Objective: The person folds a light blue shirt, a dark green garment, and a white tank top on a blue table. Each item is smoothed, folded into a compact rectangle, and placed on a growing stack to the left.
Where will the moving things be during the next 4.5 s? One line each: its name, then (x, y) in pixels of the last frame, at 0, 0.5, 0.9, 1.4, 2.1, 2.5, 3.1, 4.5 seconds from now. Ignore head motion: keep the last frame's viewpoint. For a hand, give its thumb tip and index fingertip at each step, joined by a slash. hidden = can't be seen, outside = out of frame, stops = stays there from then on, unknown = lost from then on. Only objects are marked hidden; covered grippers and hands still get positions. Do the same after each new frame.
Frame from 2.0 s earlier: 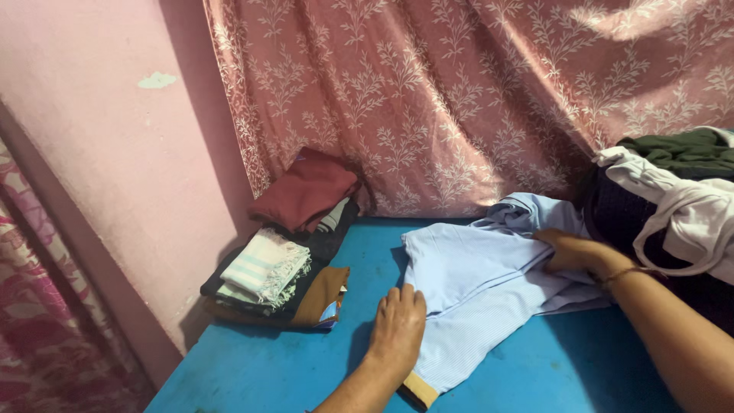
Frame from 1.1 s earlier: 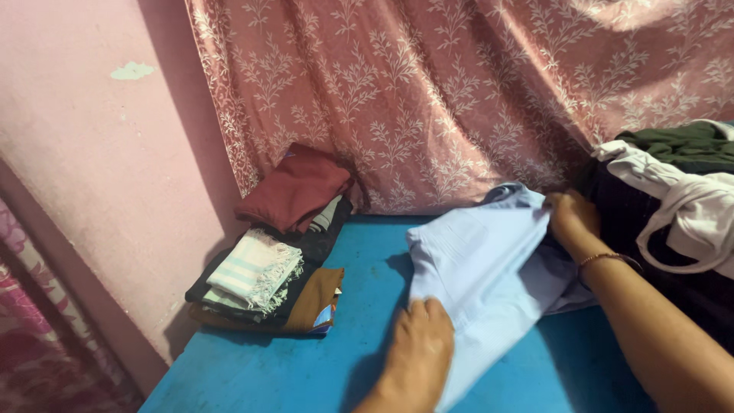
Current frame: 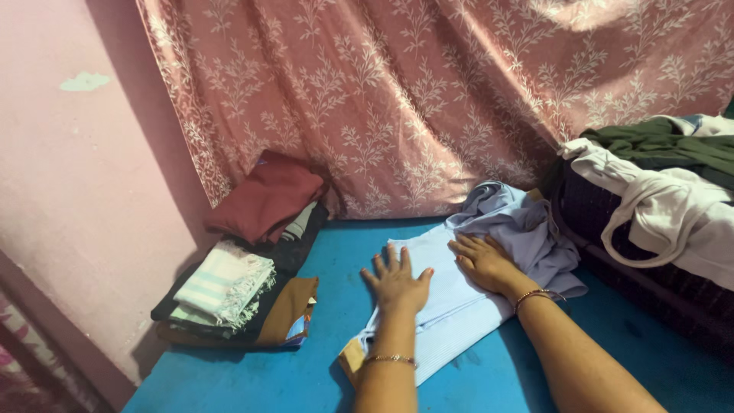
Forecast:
light blue shirt: (470, 281) (462, 289) (481, 261) (488, 261) (489, 253) (478, 253) (450, 273) (446, 298)
left hand: (430, 267)/(403, 246) (377, 356)/(346, 342) (429, 245)/(423, 232) (430, 263)/(427, 240) (406, 251)/(374, 247) (425, 249)/(417, 234) (377, 321)/(355, 273) (421, 307)/(394, 280)
right hand: (458, 260)/(451, 242) (405, 297)/(399, 271) (479, 242)/(442, 253) (479, 273)/(484, 256) (444, 282)/(438, 257) (467, 253)/(462, 251) (479, 310)/(472, 302) (503, 215)/(497, 201)

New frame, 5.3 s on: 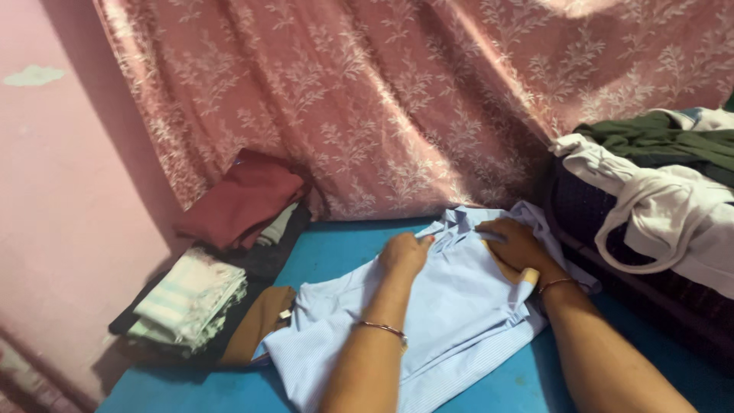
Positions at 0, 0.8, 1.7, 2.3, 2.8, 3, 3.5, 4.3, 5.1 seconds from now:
light blue shirt: (436, 310) (432, 309) (436, 304) (438, 304) (439, 305) (439, 304) (442, 301) (432, 314) (464, 286)
left hand: (431, 240)/(414, 246) (412, 234)/(409, 234) (404, 237)/(399, 234) (427, 249)/(414, 244) (413, 246)/(404, 244) (407, 244)/(412, 242) (406, 250)/(414, 240) (305, 351)/(321, 327) (431, 263)/(421, 234)
right hand: (488, 243)/(479, 230) (466, 219)/(456, 193) (482, 230)/(468, 207) (446, 233)/(442, 225) (453, 255)/(442, 251) (438, 255)/(428, 239) (462, 243)/(457, 225) (405, 311)/(391, 290) (500, 249)/(466, 266)

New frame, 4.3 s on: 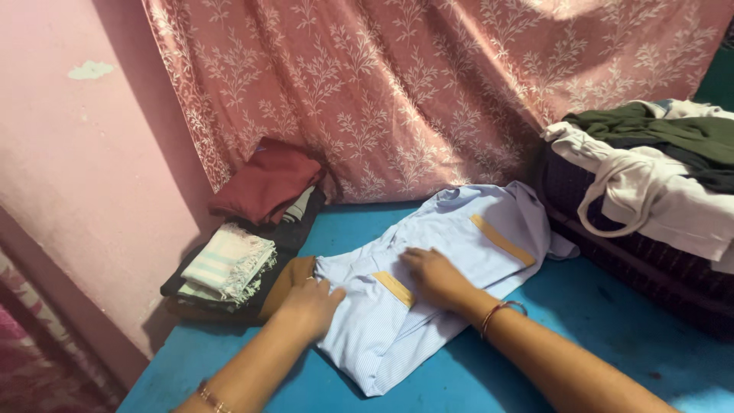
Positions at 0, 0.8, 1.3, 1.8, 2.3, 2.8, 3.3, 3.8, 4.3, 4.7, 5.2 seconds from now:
light blue shirt: (436, 281) (464, 256) (466, 253) (460, 251) (463, 250) (472, 270) (429, 273) (440, 230) (405, 183) (401, 293) (408, 295)
left hand: (324, 312)/(337, 294) (435, 237)/(426, 212) (373, 242)/(360, 236) (368, 245)/(346, 235) (362, 248)/(353, 254) (408, 268)/(386, 259) (359, 265)/(315, 246) (380, 199)/(368, 182) (287, 159)/(274, 127) (307, 325)/(285, 276) (307, 357)/(279, 302)
right hand: (412, 278)/(399, 260) (496, 221)/(467, 239) (455, 264)/(445, 248) (445, 316)/(439, 277) (465, 312)/(448, 309) (454, 286)/(451, 259) (542, 236)/(527, 217) (447, 326)/(442, 328) (483, 229)/(479, 213) (526, 261)/(523, 262) (458, 259)/(449, 245)

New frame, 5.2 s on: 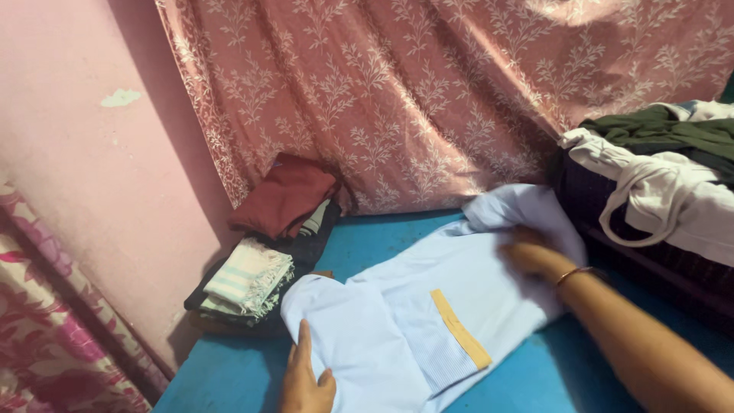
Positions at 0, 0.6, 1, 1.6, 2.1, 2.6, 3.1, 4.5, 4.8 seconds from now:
light blue shirt: (430, 310) (446, 310) (448, 312) (454, 311) (480, 291) (496, 290) (501, 283) (502, 294) (500, 295)
left hand: (329, 373)/(300, 317) (338, 384)/(306, 338) (345, 389)/(304, 338) (352, 375)/(304, 326) (450, 269)/(414, 237) (432, 286)/(411, 261) (387, 281)/(380, 285) (417, 286)/(397, 285) (458, 317)/(414, 280)
right hand: (481, 272)/(472, 257) (474, 234)/(474, 230) (422, 262)/(424, 246) (401, 285)/(390, 268) (457, 249)/(447, 260) (473, 297)/(448, 272) (470, 397)/(454, 364) (480, 284)/(477, 264) (486, 279)/(489, 258)

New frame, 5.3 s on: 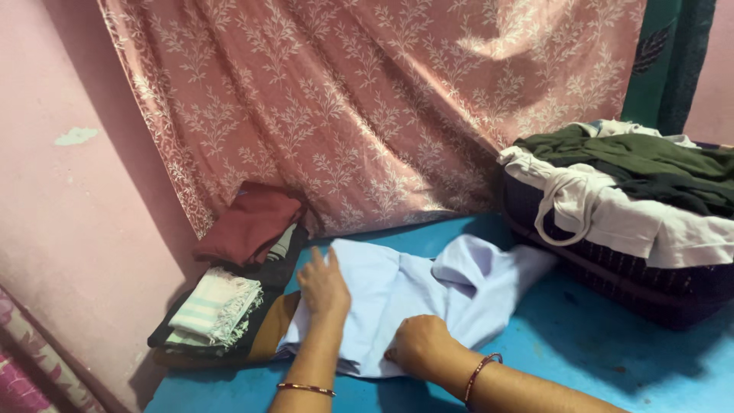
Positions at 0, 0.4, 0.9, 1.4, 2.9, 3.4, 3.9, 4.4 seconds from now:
light blue shirt: (413, 301) (437, 305) (430, 319) (428, 308) (435, 299) (459, 341) (465, 346) (454, 344)
left hand: (336, 273)/(333, 251) (401, 306)/(397, 285) (384, 265)/(391, 244) (382, 274)/(368, 250) (473, 291)/(480, 285) (447, 345)/(432, 298) (475, 353)/(439, 288) (415, 313)/(395, 288)
right hand: (392, 354)/(407, 346) (463, 279)/(477, 264) (465, 333)/(491, 323) (466, 324)/(476, 314) (518, 260)/(501, 273) (504, 299)/(501, 297) (554, 340)/(537, 317) (470, 323)/(458, 300)

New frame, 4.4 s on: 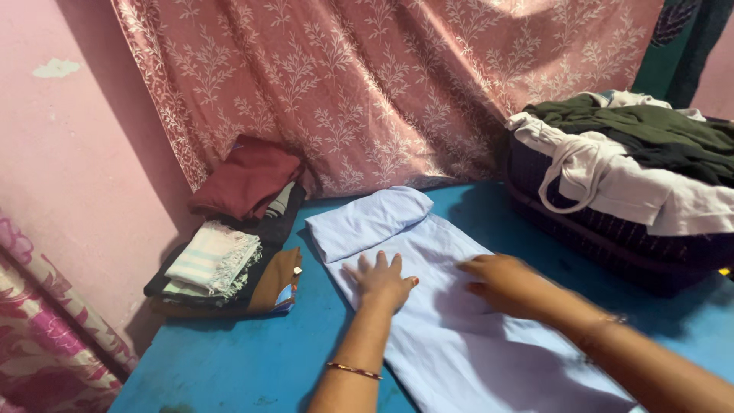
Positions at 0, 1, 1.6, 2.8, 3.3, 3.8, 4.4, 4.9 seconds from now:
light blue shirt: (453, 310) (459, 314) (439, 311) (460, 299) (447, 302) (474, 289) (479, 299) (436, 290)
left hand: (416, 280)/(396, 255) (388, 278)/(367, 259) (403, 232)/(411, 242) (627, 261)/(622, 224) (394, 270)/(385, 250) (379, 210)/(367, 197) (357, 245)/(337, 243) (346, 197)/(348, 196)
right hand: (471, 290)/(460, 268) (499, 282)/(519, 268) (445, 238)/(436, 223) (532, 308)/(515, 300) (509, 299)/(502, 272) (527, 283)/(516, 257) (447, 293)/(436, 258) (403, 264)/(403, 243)

